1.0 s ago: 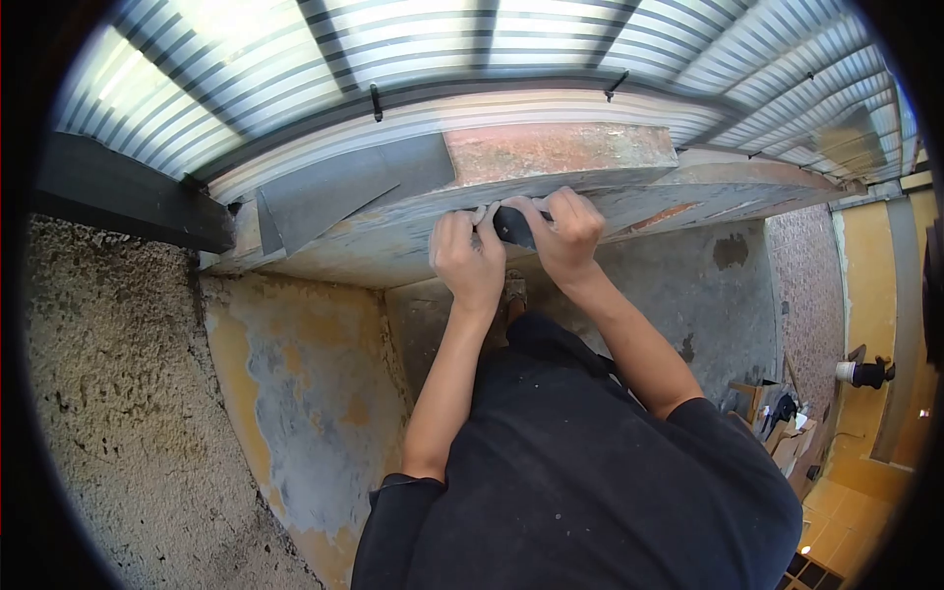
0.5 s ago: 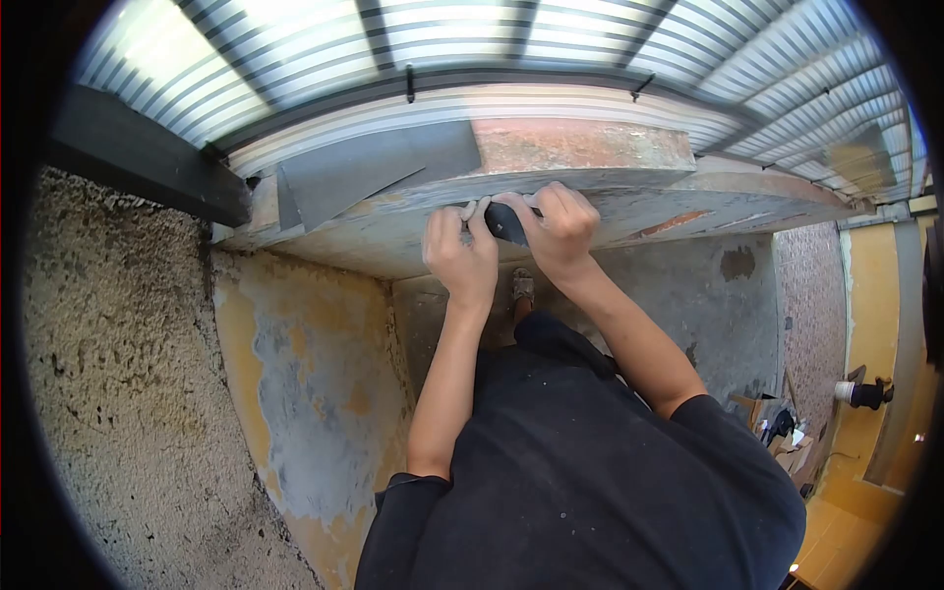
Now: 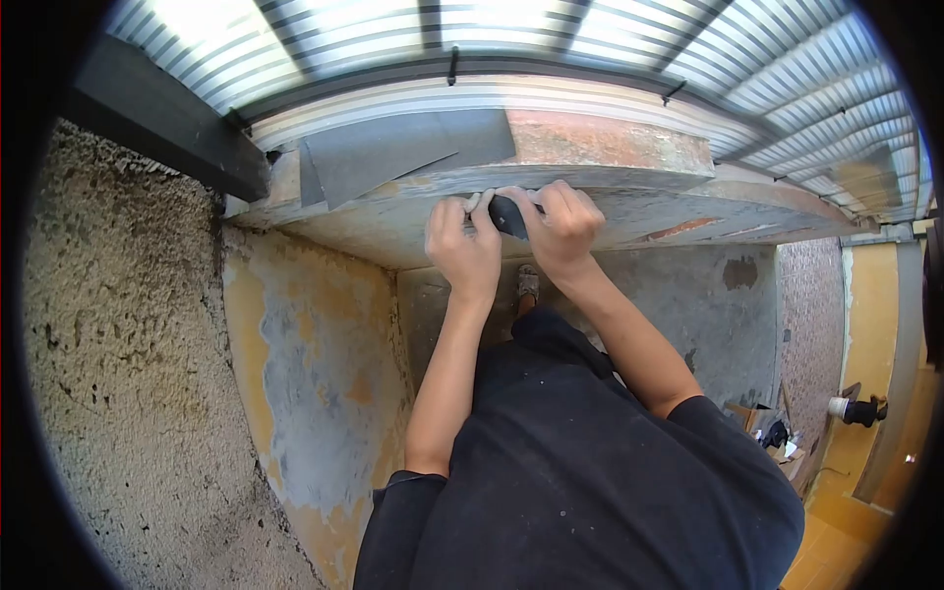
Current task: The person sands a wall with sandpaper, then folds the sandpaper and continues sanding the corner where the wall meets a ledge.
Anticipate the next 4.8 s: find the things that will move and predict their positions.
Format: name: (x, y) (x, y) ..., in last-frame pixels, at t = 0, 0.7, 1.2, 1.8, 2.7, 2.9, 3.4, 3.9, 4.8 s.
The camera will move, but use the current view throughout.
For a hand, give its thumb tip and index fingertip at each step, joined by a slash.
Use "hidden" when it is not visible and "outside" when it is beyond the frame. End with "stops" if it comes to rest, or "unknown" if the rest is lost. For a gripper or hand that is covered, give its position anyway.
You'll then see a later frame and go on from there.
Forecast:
small dark sandpaper piece: (506, 215) (447, 220) (451, 220) (442, 217) (504, 214) (451, 217) (464, 218) (522, 214) (458, 219)
left hand: (476, 195)/(467, 208) (422, 202)/(418, 214) (425, 202)/(420, 216) (417, 200)/(412, 218) (477, 195)/(466, 211) (430, 203)/(424, 218) (444, 197)/(437, 219) (494, 196)/(487, 207) (420, 195)/(410, 211)
right hand: (506, 193)/(527, 208) (455, 196)/(480, 212) (461, 196)/(485, 209) (450, 196)/(478, 210) (513, 190)/(530, 205) (461, 195)/(484, 211) (480, 194)/(503, 209) (532, 188)/(549, 206) (448, 195)/(475, 211)

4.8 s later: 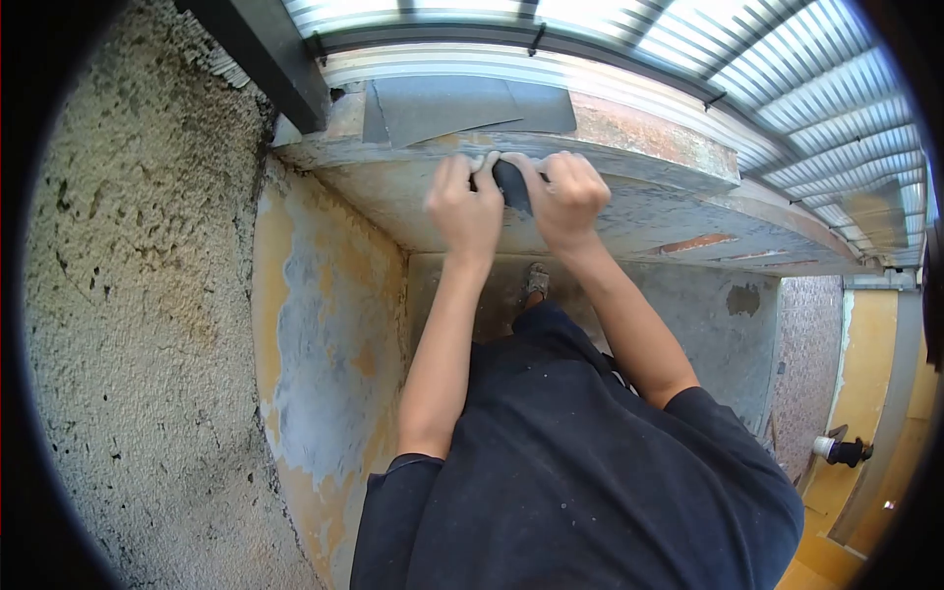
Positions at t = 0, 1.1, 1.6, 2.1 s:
small dark sandpaper piece: (510, 183) (480, 175) (501, 177) (506, 180)
left hand: (477, 155)/(464, 170) (452, 147)/(442, 162) (471, 143)/(458, 160) (477, 142)/(466, 158)
right hand: (505, 158)/(529, 177) (486, 147)/(514, 162) (502, 145)/(526, 161) (509, 145)/(532, 162)

